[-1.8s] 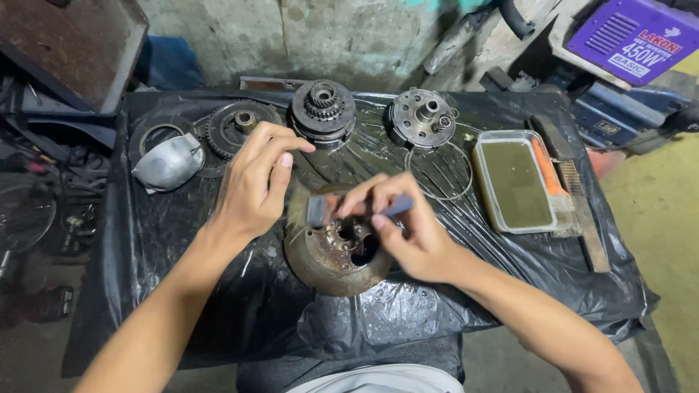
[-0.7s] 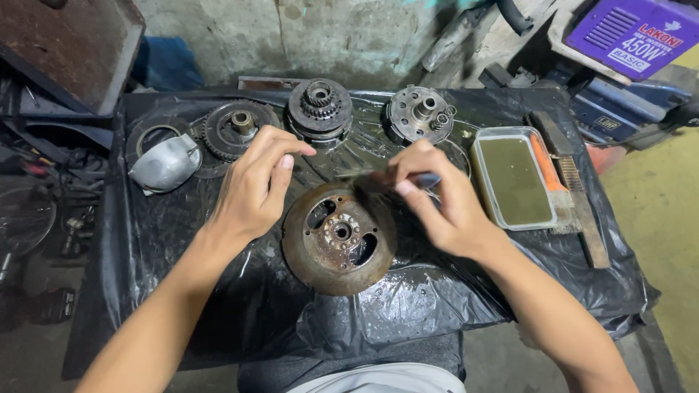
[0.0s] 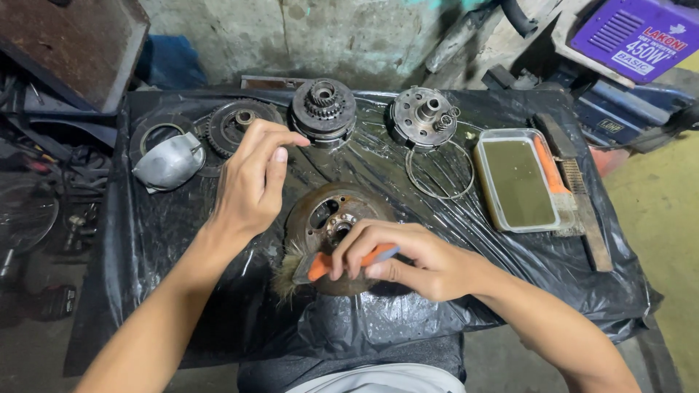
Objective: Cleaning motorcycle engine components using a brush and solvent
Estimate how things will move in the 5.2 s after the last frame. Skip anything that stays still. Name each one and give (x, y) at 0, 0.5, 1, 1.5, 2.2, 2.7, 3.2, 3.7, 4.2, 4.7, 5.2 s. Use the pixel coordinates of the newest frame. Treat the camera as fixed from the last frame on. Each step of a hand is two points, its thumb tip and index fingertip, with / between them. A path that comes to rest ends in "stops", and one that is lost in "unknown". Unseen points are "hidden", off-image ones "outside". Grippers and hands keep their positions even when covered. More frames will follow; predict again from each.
paintbrush with orange and blue handle: (328, 263) (378, 252) (413, 182) (332, 213) (360, 261) (416, 190) (323, 238) (370, 265) (409, 178) (408, 196) (425, 220)
right hand: (366, 267)/(349, 278) (387, 234)/(375, 230) (425, 172)/(419, 167) (357, 240)/(348, 249) (385, 246)/(375, 249) (428, 178)/(419, 176) (345, 274)/(343, 284) (385, 242)/(376, 246) (423, 167)/(418, 163) (411, 188)/(404, 192) (422, 178)/(416, 188)

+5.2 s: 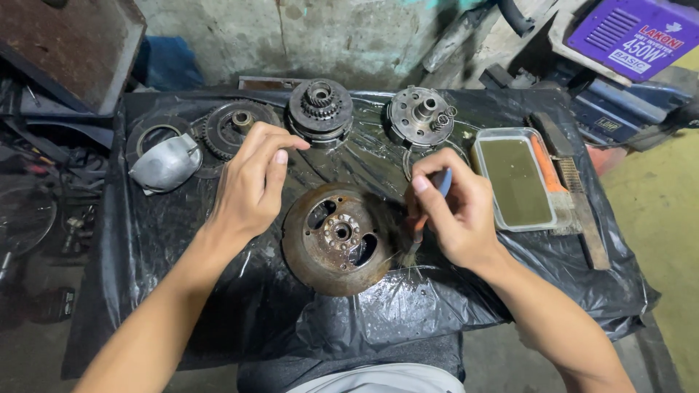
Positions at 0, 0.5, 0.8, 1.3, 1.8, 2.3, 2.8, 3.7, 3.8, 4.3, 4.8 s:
paintbrush with orange and blue handle: (422, 219) (420, 189) (353, 193) (327, 260) (417, 253) (379, 269) (423, 197) (345, 203) (344, 201) (388, 192) (408, 223)
left hand: (278, 150)/(307, 146) (277, 149)/(306, 145) (276, 150)/(305, 146) (275, 148)/(306, 144) (277, 150)/(304, 146) (277, 149)/(306, 145) (284, 154)/(310, 160) (308, 172)/(284, 95) (303, 174)/(278, 96) (281, 160)/(299, 138) (283, 157)/(302, 139)
right hand: (419, 178)/(413, 187) (434, 160)/(427, 160) (358, 223)/(351, 217) (365, 274)/(357, 292) (419, 230)/(415, 252) (397, 231)/(384, 235) (448, 162)/(435, 157) (379, 229)/(351, 225) (382, 224)/(354, 221) (406, 195)/(390, 195) (402, 187)/(401, 192)

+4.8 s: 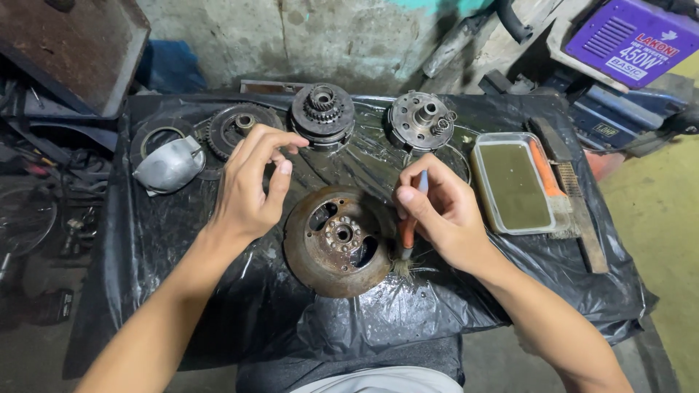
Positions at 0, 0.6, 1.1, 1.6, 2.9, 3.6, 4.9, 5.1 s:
paintbrush with orange and blue handle: (410, 225) (419, 200) (331, 216) (360, 258) (353, 263) (419, 214) (381, 217) (380, 223)
left hand: (286, 159)/(306, 142) (286, 160)/(309, 144) (258, 146)/(288, 133) (259, 145)/(289, 137) stops
right hand: (403, 189)/(402, 195) (424, 168)/(419, 155) (360, 239)/(341, 236) (379, 266)/(382, 255) (388, 254)/(369, 261) (421, 189)/(410, 172) (431, 201)/(412, 204) (423, 214)/(406, 214)

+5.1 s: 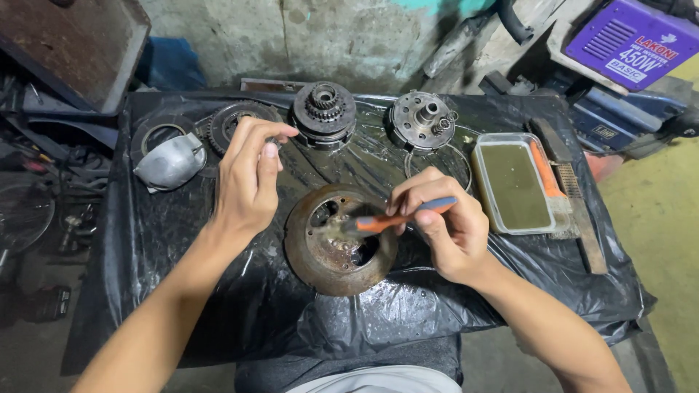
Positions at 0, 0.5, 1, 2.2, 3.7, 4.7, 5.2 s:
paintbrush with orange and blue handle: (382, 222) (379, 228) (382, 219) (404, 202) (424, 190) (424, 187) (420, 186)
right hand: (426, 212)/(408, 212) (415, 235)/(395, 232) (427, 219)/(402, 219) (454, 179)/(425, 184) (473, 143)/(448, 155) (467, 147)/(445, 159) (467, 147)/(444, 158)

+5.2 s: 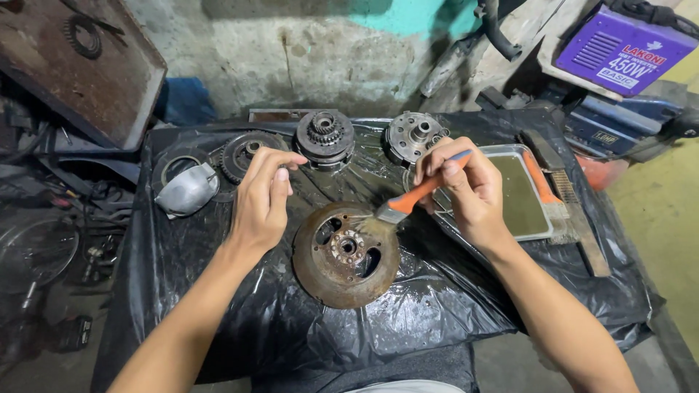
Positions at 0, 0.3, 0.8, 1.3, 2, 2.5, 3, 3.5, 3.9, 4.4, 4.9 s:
paintbrush with orange and blue handle: (412, 198) (410, 199) (415, 204) (414, 204) (410, 200) (386, 215) (383, 226) (380, 229) (381, 213) (397, 179) (372, 178)
right hand: (450, 160)/(433, 172) (448, 164)/(430, 174) (444, 165)/(432, 174) (446, 165)/(430, 176) (445, 167)/(429, 175) (421, 185)/(404, 195) (424, 211)/(405, 216) (420, 208)/(400, 216) (425, 192)/(406, 196) (437, 146)/(422, 148) (402, 156)/(396, 156)

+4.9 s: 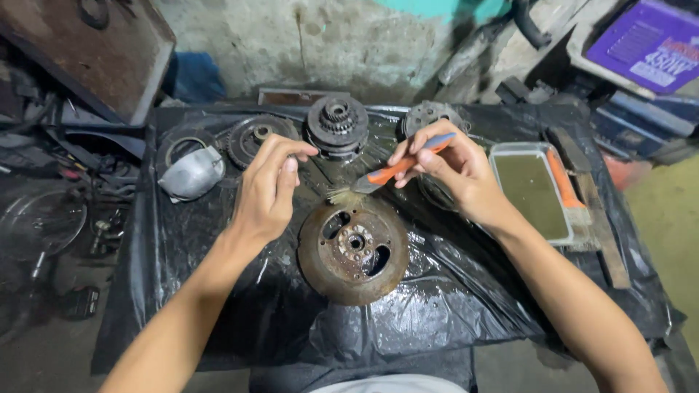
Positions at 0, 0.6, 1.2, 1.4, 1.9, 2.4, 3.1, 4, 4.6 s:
paintbrush with orange and blue handle: (387, 174) (385, 182) (380, 192) (363, 226) (430, 218) (405, 242) (414, 245) (432, 186) (344, 242)
left hand: (288, 159)/(314, 154) (291, 159)/(320, 161) (298, 164)/(323, 169) (297, 163)/(322, 167) (313, 171)/(325, 168) (311, 169)/(324, 163) (310, 168)/(325, 161) (309, 167)/(325, 162) (271, 152)/(296, 138)
right hand: (421, 152)/(414, 151) (417, 171)/(409, 169) (416, 182)/(408, 178) (397, 225)/(395, 225) (462, 198)/(461, 189) (425, 219)/(427, 215) (437, 227)/(443, 217) (453, 157)/(459, 140) (369, 261)/(352, 267)

